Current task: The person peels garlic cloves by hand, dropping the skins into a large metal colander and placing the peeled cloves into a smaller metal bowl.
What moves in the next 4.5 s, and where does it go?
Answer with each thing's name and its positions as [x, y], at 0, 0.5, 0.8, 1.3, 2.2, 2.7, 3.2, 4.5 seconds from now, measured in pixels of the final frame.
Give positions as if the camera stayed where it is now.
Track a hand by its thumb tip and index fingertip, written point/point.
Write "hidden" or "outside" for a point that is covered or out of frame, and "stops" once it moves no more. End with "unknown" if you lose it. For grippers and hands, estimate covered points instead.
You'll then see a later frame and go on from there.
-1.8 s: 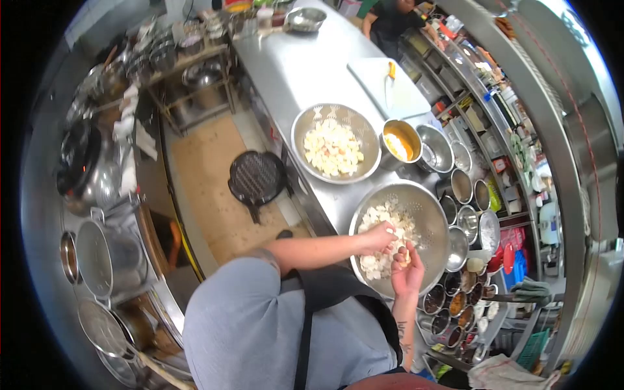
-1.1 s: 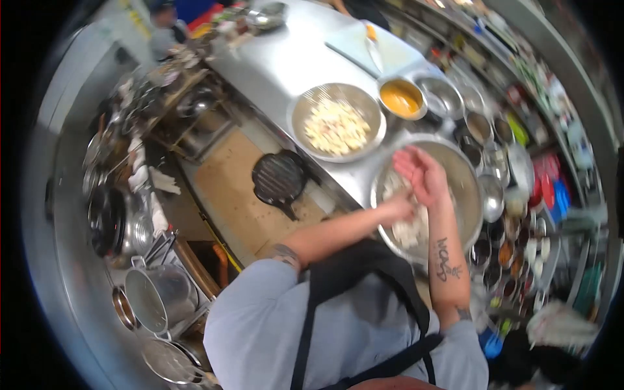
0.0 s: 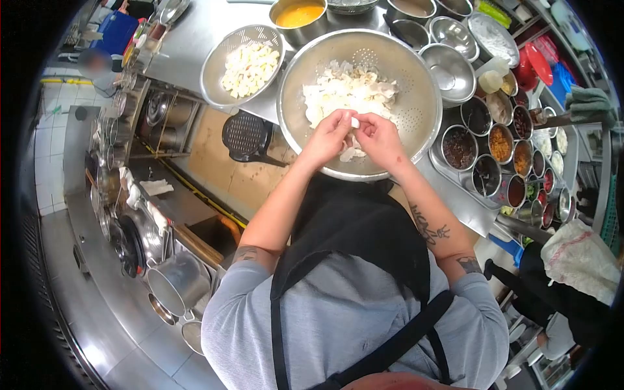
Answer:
cluster of garlic cloves: [354, 122] [350, 107] [338, 109] [343, 115] [344, 116] [352, 115] [359, 115] [354, 118]
left hand: [348, 113]/[357, 119] [343, 103]/[352, 102] [336, 105]/[347, 97] [338, 102]/[350, 108] [344, 99]/[347, 110] [343, 111]/[352, 115] [356, 100]/[365, 105] [353, 109]/[356, 118]
right hand: [357, 131]/[355, 119] [355, 115]/[356, 112] [348, 113]/[347, 112] [352, 115]/[351, 111] [345, 108]/[343, 113] [347, 112]/[355, 108] [368, 109]/[363, 111] [351, 124]/[351, 120]

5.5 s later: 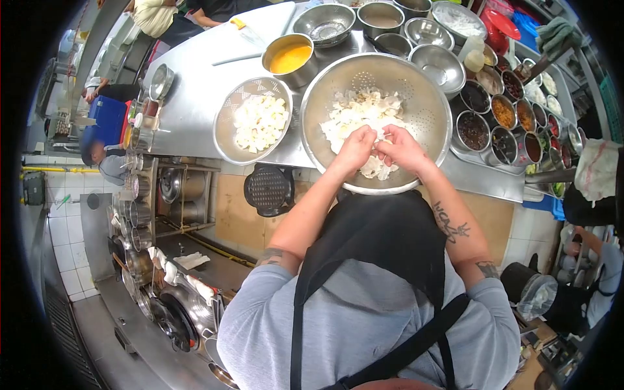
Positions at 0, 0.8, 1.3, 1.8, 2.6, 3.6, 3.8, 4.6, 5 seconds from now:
cluster of garlic cloves: [377, 139] [379, 133] [374, 129] [398, 139] [371, 129] [378, 128] [371, 131] [374, 143] [377, 137]
left hand: [373, 131]/[376, 142] [371, 129]/[379, 136] [373, 131]/[376, 131] [372, 132]/[374, 129] [371, 123]/[373, 128] [374, 130]/[372, 125] [373, 134]/[370, 132] [375, 136]/[368, 140] [375, 146]/[372, 138]
right hand: [377, 143]/[376, 137] [379, 135]/[383, 129] [379, 131]/[378, 126] [395, 116]/[390, 127] [377, 132]/[372, 128] [384, 133]/[378, 125] [377, 139]/[376, 128] [378, 143]/[376, 136] [384, 132]/[380, 130]

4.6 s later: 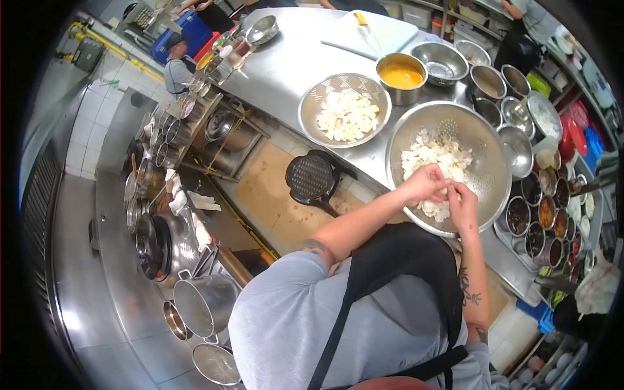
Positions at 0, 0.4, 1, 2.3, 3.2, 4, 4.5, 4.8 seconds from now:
left hand: [450, 181]/[443, 182] [447, 189]/[447, 181] [444, 172]/[439, 173] [455, 166]/[451, 175] [459, 172]/[451, 177] [459, 172]/[450, 184] [455, 173]/[446, 185] [451, 156]/[445, 169]
right hand: [449, 188]/[449, 181] [459, 182]/[455, 178] [443, 187]/[440, 183] [459, 179]/[459, 164] [464, 171]/[455, 177] [464, 171]/[458, 179] [460, 170]/[456, 174] [455, 169]/[452, 169]

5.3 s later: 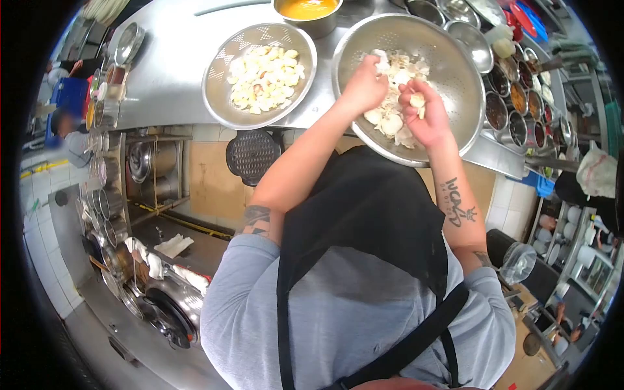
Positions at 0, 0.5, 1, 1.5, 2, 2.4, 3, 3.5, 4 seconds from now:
white garlic bulb: hidden hidden hidden hidden [395, 101] [419, 105] [424, 110] hidden hidden
left hand: [384, 73]/[376, 61] [404, 111]/[405, 92] [381, 125]/[394, 112] [381, 96]/[392, 82] [403, 111]/[393, 94] [424, 121]/[426, 91] [430, 106]/[426, 108] [422, 93]/[417, 96] [432, 83]/[420, 97]
right hand: [418, 80]/[411, 83] [319, 25]/[303, 40] [424, 71]/[430, 63] [427, 110]/[423, 101] [435, 114]/[427, 108] [422, 113]/[418, 100] [428, 115]/[431, 115] [420, 112]/[418, 112] [429, 109]/[428, 111]

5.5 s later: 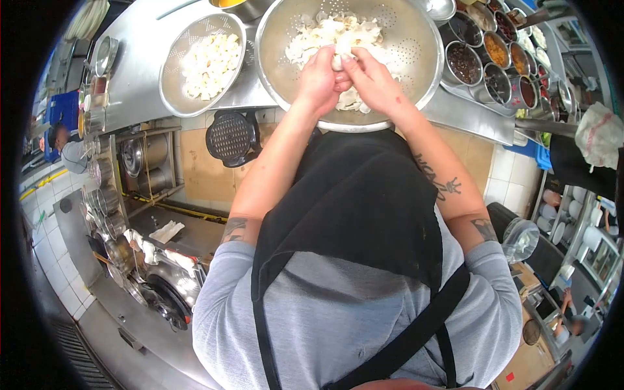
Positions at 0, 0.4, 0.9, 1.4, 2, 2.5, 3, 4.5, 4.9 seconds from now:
left hand: [331, 49]/[342, 51] [340, 49]/[348, 57] [330, 46]/[343, 48] [344, 45]/[352, 47] [348, 51]/[357, 48] [341, 56]/[349, 53] [334, 48]/[346, 43] [327, 45]/[344, 55] [350, 65]/[350, 64]
right hand: [343, 59]/[351, 52] [347, 58]/[358, 65] [354, 50]/[356, 52] [355, 50]/[346, 49] [376, 42]/[373, 35] [350, 61]/[350, 58] [356, 57]/[354, 59] [365, 76]/[360, 71] [372, 62]/[369, 52]

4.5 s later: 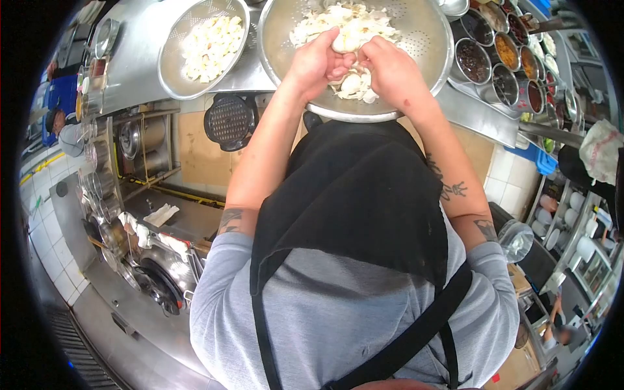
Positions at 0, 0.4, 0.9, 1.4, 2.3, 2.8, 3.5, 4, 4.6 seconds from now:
white garlic bulb: [345, 43] [344, 47] [356, 49] [357, 51] [345, 49] [346, 57] [348, 66] [336, 45] [349, 45]
left hand: [334, 31]/[351, 43] [357, 53]/[357, 52] [356, 56]/[359, 43] [360, 61]/[360, 47] [342, 48]/[349, 38] [357, 68]/[358, 52] [352, 77]/[362, 56] [341, 48]/[343, 37] [349, 48]/[344, 40]
right hand: [371, 65]/[367, 60] [379, 51]/[377, 41] [368, 55]/[368, 46] [370, 57]/[374, 57] [370, 47]/[368, 37] [361, 63]/[358, 54] [366, 67]/[360, 64] [365, 46]/[365, 42] [361, 52]/[357, 43]

